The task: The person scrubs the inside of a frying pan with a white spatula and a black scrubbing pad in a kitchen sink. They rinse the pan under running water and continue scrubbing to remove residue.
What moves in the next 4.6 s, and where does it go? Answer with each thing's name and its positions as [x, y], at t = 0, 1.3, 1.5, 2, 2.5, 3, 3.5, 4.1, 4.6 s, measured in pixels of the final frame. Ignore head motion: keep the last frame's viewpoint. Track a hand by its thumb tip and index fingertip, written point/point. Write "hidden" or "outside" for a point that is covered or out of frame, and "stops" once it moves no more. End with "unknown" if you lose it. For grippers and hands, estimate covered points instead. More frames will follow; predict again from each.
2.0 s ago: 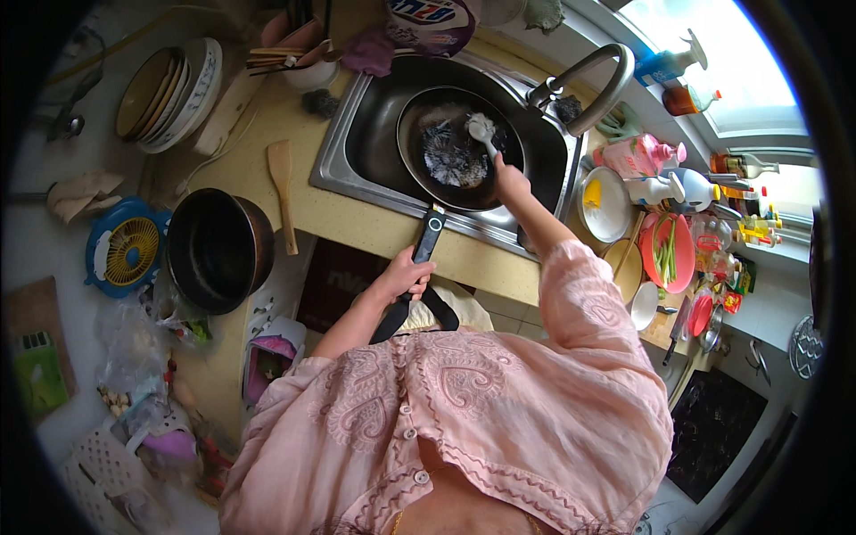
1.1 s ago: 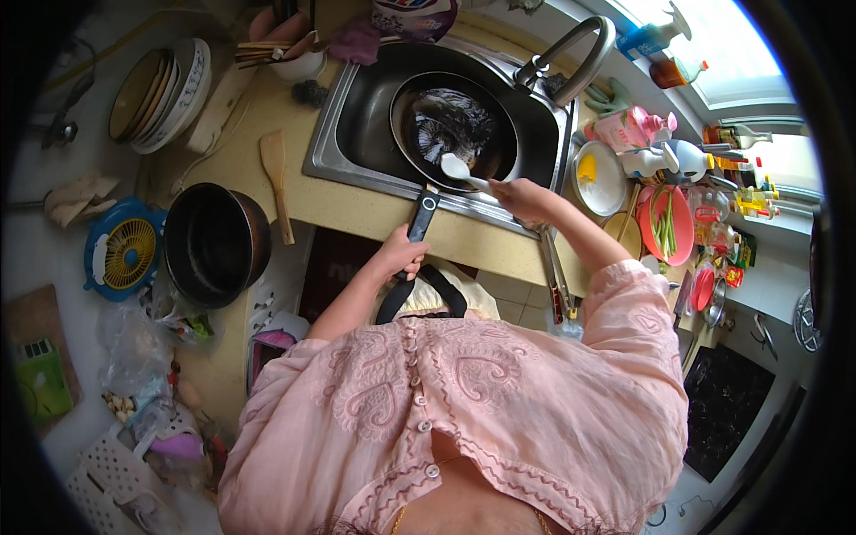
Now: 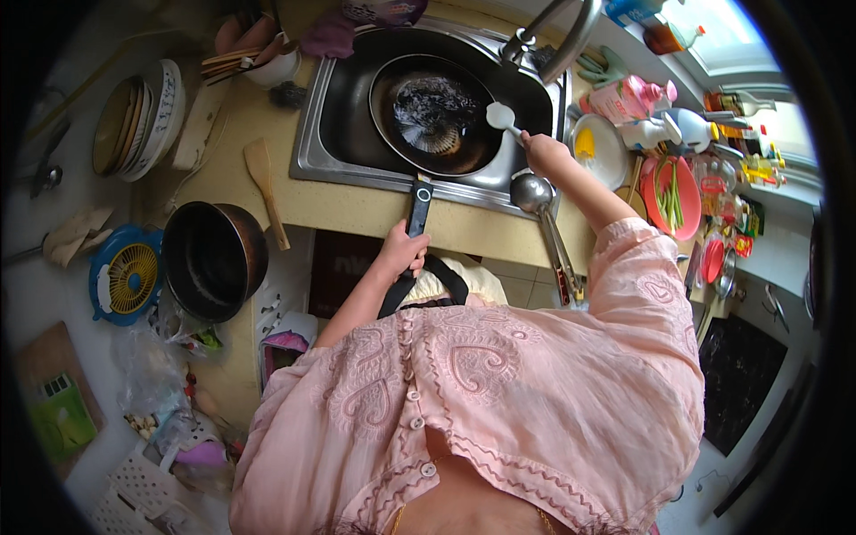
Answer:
black frying pan: [436, 116] [444, 116] [439, 114] [440, 119] [442, 119] [436, 118] [434, 119] [425, 124] [411, 114]
white dish brush with black scrubbing head and wooden handle: [516, 131] [493, 163] [462, 171] [469, 135] [485, 156] [428, 128] [465, 138] [481, 148] [507, 146]
left hand: [429, 241]/[419, 233] [424, 243]/[416, 236] [421, 244]/[414, 236] [425, 239]/[416, 235] [426, 237]/[419, 233] [423, 237]/[415, 231] [427, 236]/[420, 232] [436, 226]/[429, 225] [450, 206]/[445, 210]
right hand: [523, 137]/[532, 154] [517, 180]/[501, 177] [501, 187]/[484, 180] [477, 150]/[474, 148] [494, 170]/[485, 162] [450, 144]/[442, 144] [483, 154]/[478, 150] [494, 178]/[493, 163] [547, 177]/[530, 186]

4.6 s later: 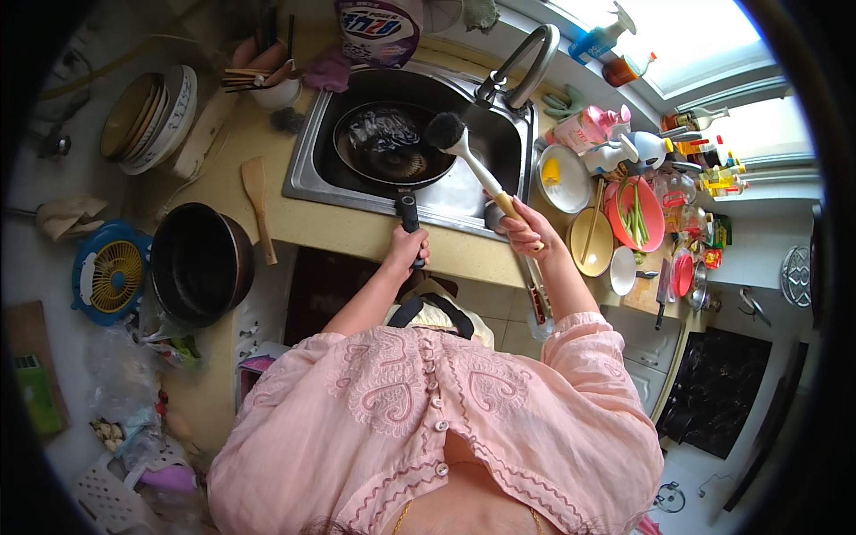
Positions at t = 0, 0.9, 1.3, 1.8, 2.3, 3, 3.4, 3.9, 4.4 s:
black frying pan: [395, 146] [405, 129] [402, 138] [399, 133] [399, 132] [387, 138] stops
white dish brush with black scrubbing head and wooden handle: [479, 171] [439, 94] [472, 105] [492, 123] [480, 122] [473, 122] [493, 128] [471, 131] [472, 142]
left hand: [428, 230]/[423, 234] [486, 141]/[491, 139] [476, 135]/[484, 137] [475, 141]/[480, 139] [480, 141]/[481, 137] [482, 141]/[488, 135] [471, 143]/[477, 142] [501, 146]/[481, 142] [498, 147]/[496, 140]
right hand: [516, 197]/[500, 206] [483, 107]/[483, 104] [512, 123]/[500, 105] [523, 121]/[507, 116] [514, 124]/[498, 117] [516, 123]/[502, 114] [526, 133]/[513, 127] [510, 135]/[495, 127] [516, 148]/[490, 138]

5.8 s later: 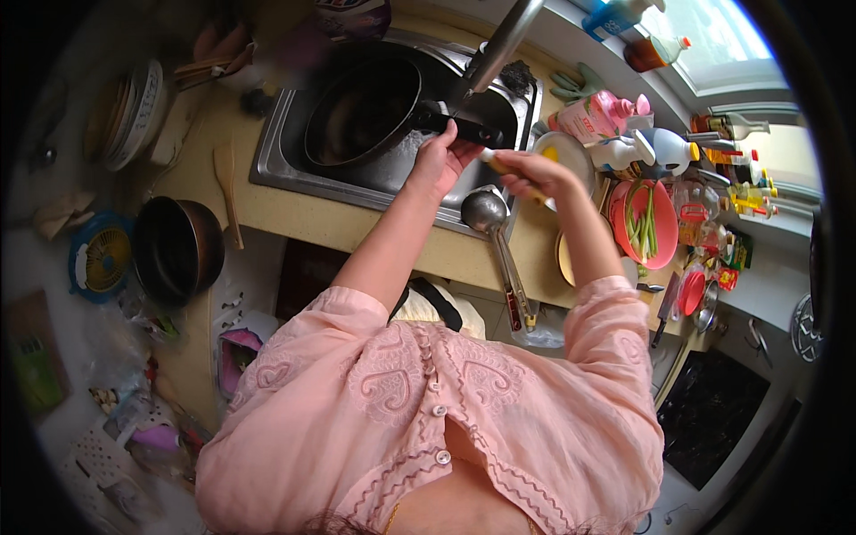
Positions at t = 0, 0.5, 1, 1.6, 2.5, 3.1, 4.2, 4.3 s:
black frying pan: [364, 114] [370, 113] [369, 113] [371, 116] [380, 115] [369, 111] [378, 124] [387, 121]
white dish brush with black scrubbing head and wooden handle: [481, 154] [460, 184] [452, 188] [444, 190] [467, 172] [484, 173] [474, 155] [480, 160]
left hand: [451, 122]/[467, 124] [463, 110]/[474, 112] [462, 113]/[473, 114] [445, 128]/[458, 130] [457, 124]/[467, 128] [433, 111]/[442, 112] [440, 186]/[438, 188] [442, 175]/[442, 178]
right hand: [497, 154]/[493, 165] [468, 180]/[473, 200] [462, 185]/[470, 202] [450, 173]/[441, 180] [469, 186]/[462, 177] [489, 195]/[480, 186] [482, 182]/[480, 168] [490, 185]/[485, 173]

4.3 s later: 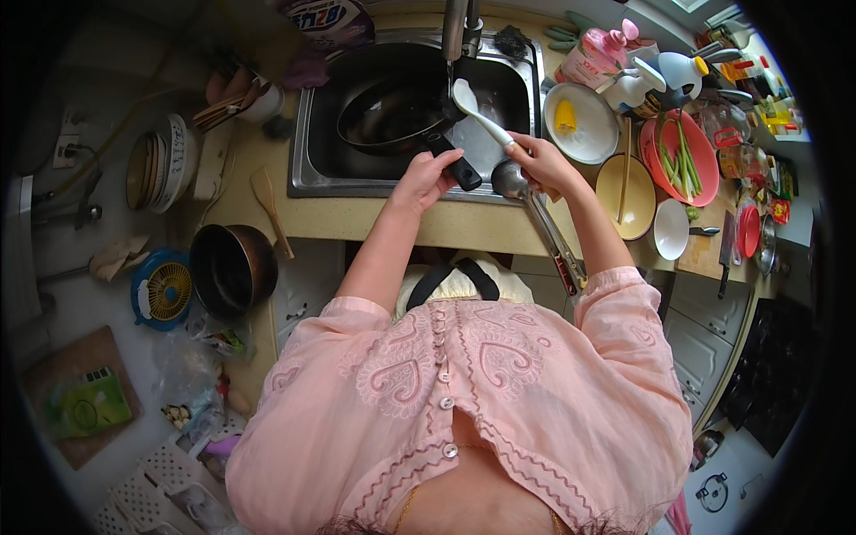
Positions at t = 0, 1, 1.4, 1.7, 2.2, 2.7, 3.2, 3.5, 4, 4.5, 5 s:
black frying pan: [393, 114] [387, 101] [387, 99] [390, 104] [373, 113] [375, 119] [384, 119] [376, 110] [396, 131] [403, 133] [397, 136]
white dish brush with black scrubbing head and wooden handle: [492, 128] [475, 106] [515, 121] [530, 121] [532, 144] [517, 144] [516, 154] [513, 165] [483, 153] [497, 126] [491, 128]
left hand: [458, 151]/[461, 154] [496, 109]/[500, 113] [473, 92]/[479, 95] [453, 97]/[465, 102] [438, 104]/[437, 110] [401, 129]/[395, 140] [386, 186]/[377, 190] [351, 219]/[348, 210] [351, 230]/[345, 216] [351, 240]/[346, 232] [354, 247]/[348, 242]
right hand: [508, 149]/[502, 140] [511, 133]/[503, 122] [525, 142]/[524, 131] [542, 143]/[533, 136] [546, 169]/[533, 162] [530, 167]/[519, 161] [528, 174]/[516, 168] [522, 183]/[511, 180] [497, 183]/[501, 154] [502, 147]/[500, 129] [497, 144]/[492, 129]

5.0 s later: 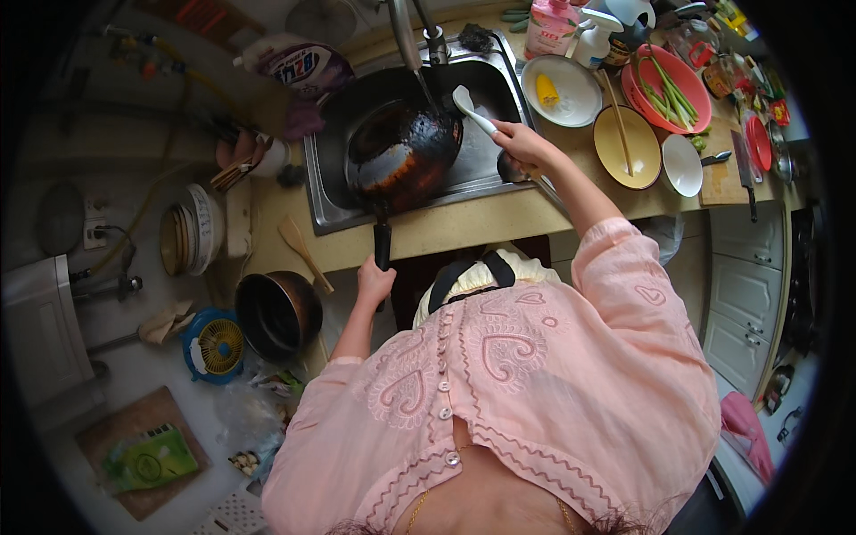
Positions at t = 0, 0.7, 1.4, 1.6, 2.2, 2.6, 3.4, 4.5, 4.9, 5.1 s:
white dish brush with black scrubbing head and wooden handle: [484, 123] [475, 144] [483, 125] [483, 134] [493, 121] [482, 117] [492, 117] [394, 49] [450, 76] [473, 106]
left hand: [389, 269]/[382, 265] [418, 246]/[411, 244] [393, 256]/[387, 254] [392, 257]/[386, 255] [384, 260]/[380, 254] [383, 261]/[379, 253] [390, 257]/[385, 253] [395, 264]/[385, 259] [398, 249]/[370, 241] [398, 219]/[379, 204]
right hand: [493, 136]/[486, 125] [483, 172]/[482, 148] [491, 143]/[487, 126] [497, 150]/[491, 134] [500, 134]/[493, 133] [489, 127]/[486, 130] [499, 138]/[512, 140] [436, 51]/[435, 50] [482, 95]/[480, 77] [496, 129]/[496, 119]

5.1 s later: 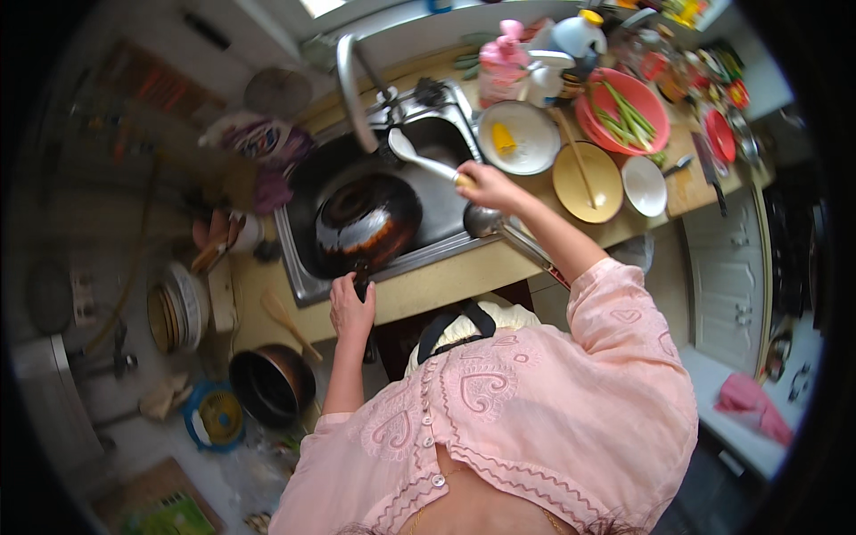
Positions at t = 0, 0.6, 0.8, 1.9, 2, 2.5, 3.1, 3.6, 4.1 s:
white dish brush with black scrubbing head and wooden handle: [433, 166] [486, 143] [505, 117] [518, 115] [515, 117] [459, 198] [435, 232] [419, 184] [419, 174]
left hand: [374, 287]/[354, 274] [471, 53]/[489, 33] [483, 40]/[503, 28] [468, 64]/[491, 41] [450, 113]/[469, 87] [390, 320]/[354, 309] [374, 325]/[364, 316] stops
right hand: [458, 187]/[457, 176] [501, 160]/[481, 168] [521, 138]/[498, 142] [530, 139]/[512, 142] [531, 144]/[513, 146] [471, 212]/[463, 213] [453, 244]/[448, 236] [440, 203]/[433, 201] [436, 187]/[433, 190]

